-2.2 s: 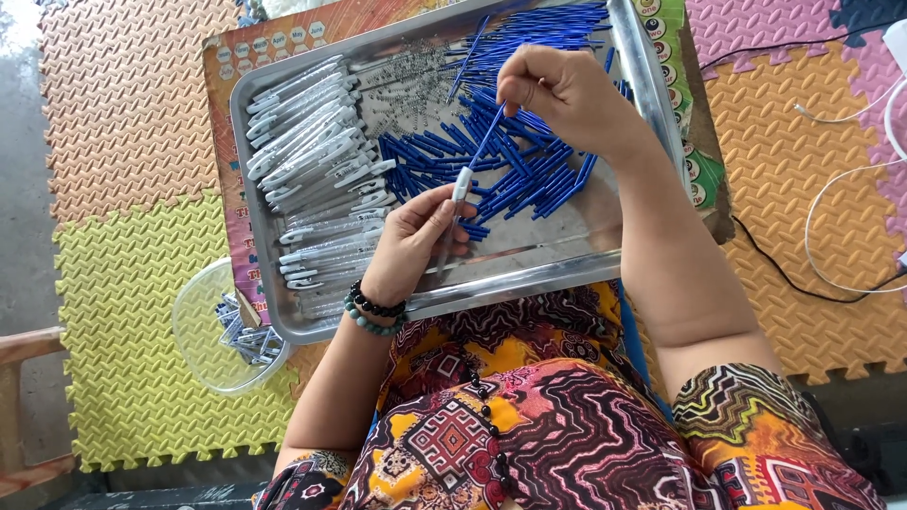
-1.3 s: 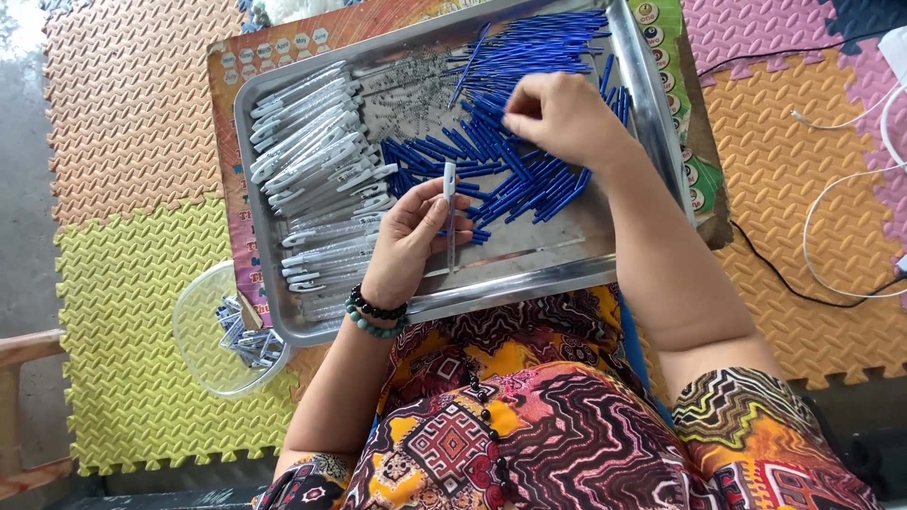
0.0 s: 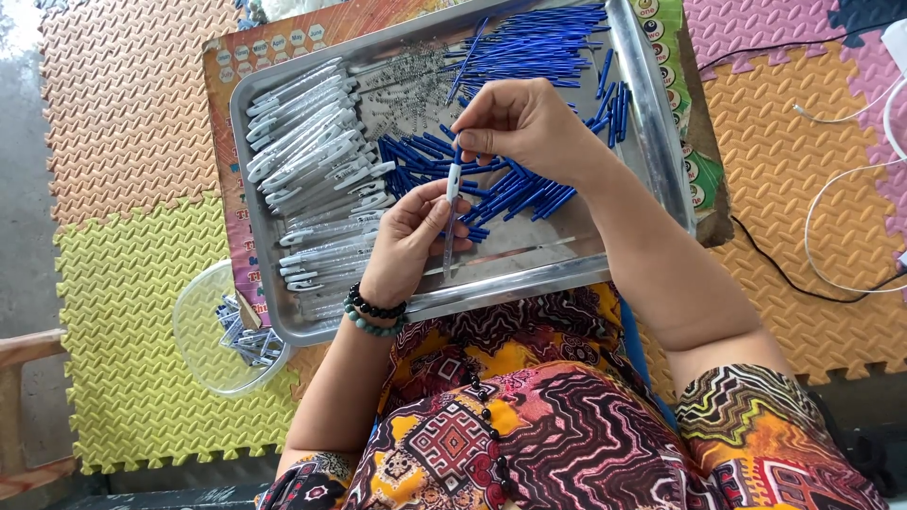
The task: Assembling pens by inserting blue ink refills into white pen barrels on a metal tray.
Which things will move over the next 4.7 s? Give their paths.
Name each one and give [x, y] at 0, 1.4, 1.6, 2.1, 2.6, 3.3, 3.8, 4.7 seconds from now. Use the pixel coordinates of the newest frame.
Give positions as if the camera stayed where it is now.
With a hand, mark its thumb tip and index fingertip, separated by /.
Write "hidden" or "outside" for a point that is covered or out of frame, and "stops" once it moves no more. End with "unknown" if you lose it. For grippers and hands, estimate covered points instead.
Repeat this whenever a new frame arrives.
white pen barrel: [451, 217] [301, 205] [141, 243] hidden hidden hidden hidden hidden
white pen barrel: hidden hidden hidden hidden hidden [408, 232] [445, 227] [440, 222]
short blue pen plunger: [458, 150] hidden [122, 215] hidden hidden hidden hidden hidden
left hand: [446, 207]/[459, 187] [293, 217]/[301, 194] [153, 256]/[130, 236] [172, 264]/[162, 250] [303, 242]/[301, 235] [389, 200]/[394, 187] [436, 192]/[441, 175] [419, 187]/[436, 172]
right hand: [458, 143]/[455, 134] [463, 110]/[464, 109] [452, 111]/[459, 111] [449, 111]/[450, 108] [456, 93]/[462, 95] [456, 102]/[455, 104] [437, 158]/[435, 158] [534, 132]/[555, 125]

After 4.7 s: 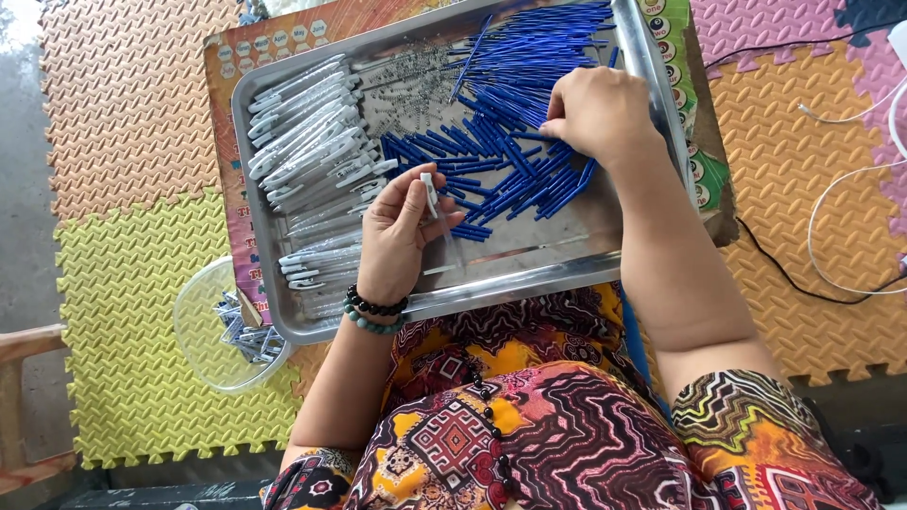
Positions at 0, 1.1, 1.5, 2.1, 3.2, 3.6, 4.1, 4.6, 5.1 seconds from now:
white pen barrel: [441, 220] [453, 238] stops
short blue pen plunger: hidden hidden hidden hidden [468, 173] [458, 161] [455, 171] [447, 175] [450, 183]
left hand: [419, 185]/[437, 169] [448, 206]/[462, 182] [451, 208]/[465, 183] [446, 203]/[457, 174] [450, 203]/[458, 180] [450, 204]/[458, 180] [447, 204]/[460, 184] [441, 200]/[449, 178] [440, 200]/[443, 188]
right hand: [536, 130]/[557, 123] [498, 83]/[489, 82] [499, 79]/[489, 79] [509, 139]/[516, 125] [467, 179]/[451, 177] [452, 157]/[437, 138] [449, 167]/[452, 155] [447, 168]/[440, 172] [446, 175]/[443, 183]

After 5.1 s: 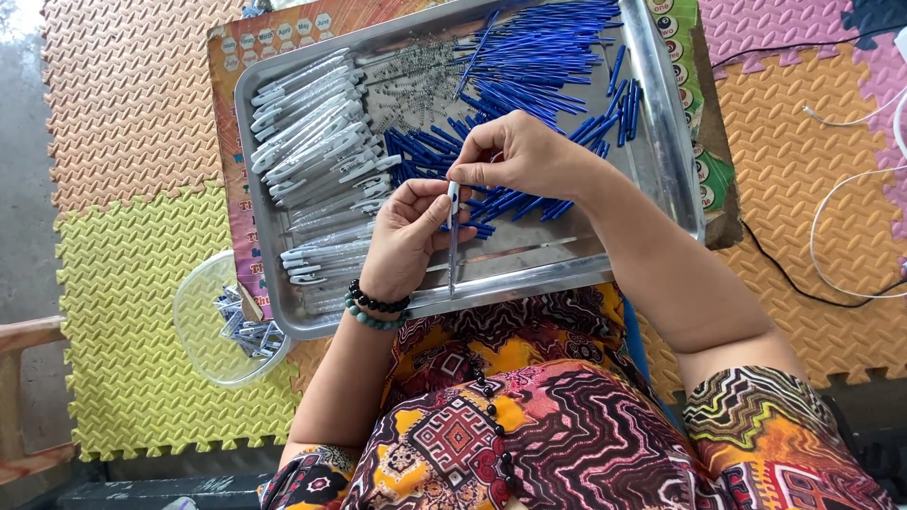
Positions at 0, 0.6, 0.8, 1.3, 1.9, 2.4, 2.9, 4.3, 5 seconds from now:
white pen barrel: [453, 234] [218, 223] [121, 262] hidden hidden hidden hidden hidden hidden
white pen barrel: hidden hidden hidden hidden [347, 185] [451, 201] [446, 204] [454, 218] [441, 222]
short blue pen plunger: [455, 180] [193, 200] [109, 245] hidden hidden hidden hidden hidden hidden
left hand: [445, 197]/[448, 186] [222, 222]/[190, 201] [124, 263]/[102, 248] [322, 220]/[313, 207] [343, 188]/[344, 168] [441, 174]/[456, 158] [437, 178]/[452, 159] [456, 188]/[471, 165] [437, 176]/[452, 155]
right hand: [452, 172]/[448, 180] [473, 106]/[476, 105] [458, 111]/[472, 110] [458, 126]/[469, 116] [477, 90]/[471, 83] [449, 132]/[456, 116] [481, 106]/[482, 100] [498, 102]/[496, 96] [497, 164]/[502, 146]

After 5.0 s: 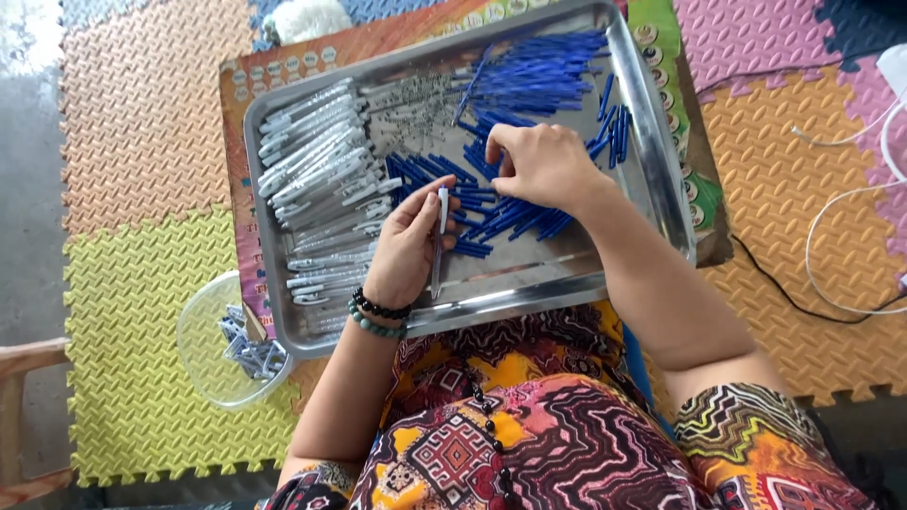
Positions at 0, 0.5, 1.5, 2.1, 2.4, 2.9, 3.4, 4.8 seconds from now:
white pen barrel: [439, 239] [444, 238] [446, 239] [446, 238] [445, 237] [444, 239] [445, 242] [185, 257]
short blue pen plunger: hidden [471, 166] [468, 170] [458, 171] [454, 181] [452, 186] hidden hidden
left hand: [436, 196]/[450, 176] [443, 201]/[454, 176] [442, 203]/[461, 189] [443, 202]/[460, 190] [440, 201]/[457, 190] [439, 200]/[453, 186] [441, 202]/[454, 191] [183, 264]/[158, 229]
right hand: [494, 184]/[497, 167] [466, 180]/[458, 171] [462, 176]/[459, 172] [456, 162]/[456, 147] [451, 175]/[453, 162] [448, 179]/[445, 179] [448, 191]/[449, 186] [455, 143]/[458, 135]

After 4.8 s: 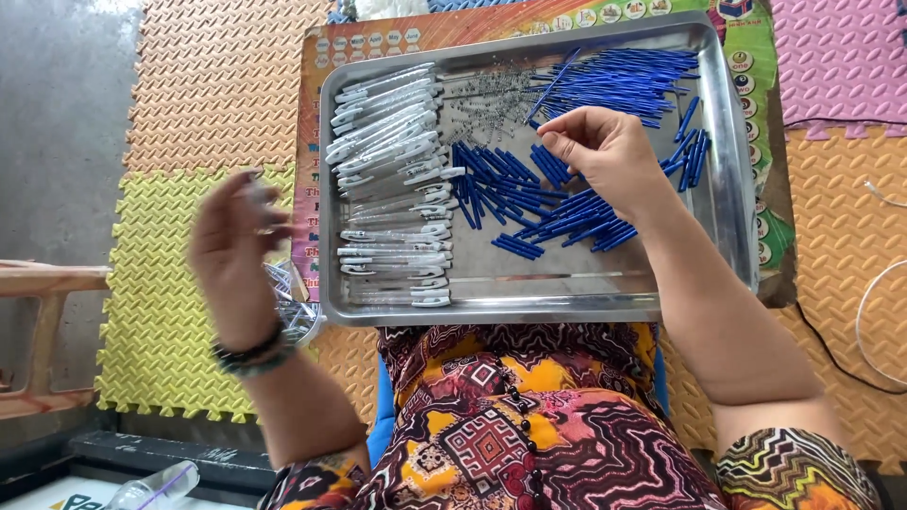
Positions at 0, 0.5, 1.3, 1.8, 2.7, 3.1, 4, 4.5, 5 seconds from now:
white pen barrel: hidden hidden hidden [425, 196] [513, 202] [513, 204] [511, 204] [508, 202] [524, 220]
left hand: [260, 213]/[245, 176] [227, 230]/[212, 215] [398, 228]/[402, 214] [433, 195]/[434, 184] [519, 202]/[524, 175] [520, 202]/[526, 174] [518, 201]/[520, 169] [516, 198]/[513, 158] [532, 215]/[543, 183]
right hand: [539, 140]/[542, 133] [558, 115]/[558, 115] [525, 138]/[528, 121] [529, 138]/[532, 138] [534, 137]/[533, 120] [529, 146]/[531, 130] [619, 154]/[619, 154] [606, 103]/[615, 102] [632, 68]/[625, 72]

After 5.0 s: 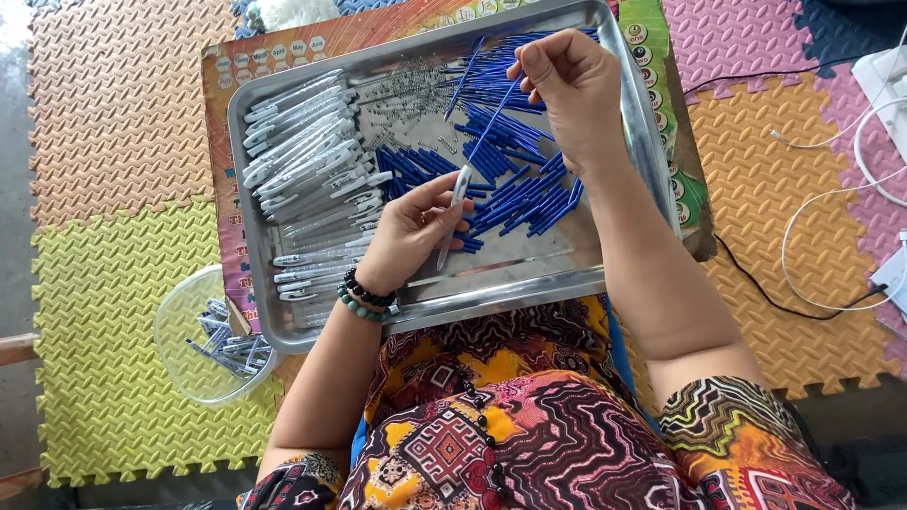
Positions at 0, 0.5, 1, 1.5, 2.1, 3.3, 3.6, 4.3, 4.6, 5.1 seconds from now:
white pen barrel: [453, 217] [454, 218] [440, 202] [432, 197] [440, 207] [453, 215] [452, 215] [455, 218] [455, 218] hidden
short blue pen plunger: hidden hidden hidden hidden [464, 139] [461, 148] [459, 155] [464, 162] hidden hidden
left hand: [459, 211]/[466, 177] [460, 213]/[468, 179] [443, 197]/[443, 157] [428, 192]/[424, 153] [444, 198]/[446, 162] [454, 212]/[457, 168] [454, 212]/[457, 170] [456, 215]/[461, 175] [456, 217]/[461, 175] [316, 220]/[306, 182]
right hand: [522, 54]/[518, 58] [514, 62]/[512, 66] [483, 124]/[485, 121] [488, 137]/[495, 134] [485, 120]/[470, 122] [465, 139]/[460, 136] [461, 154]/[457, 152] [466, 160]/[459, 159] [461, 160]/[464, 161] [533, 64]/[536, 63]

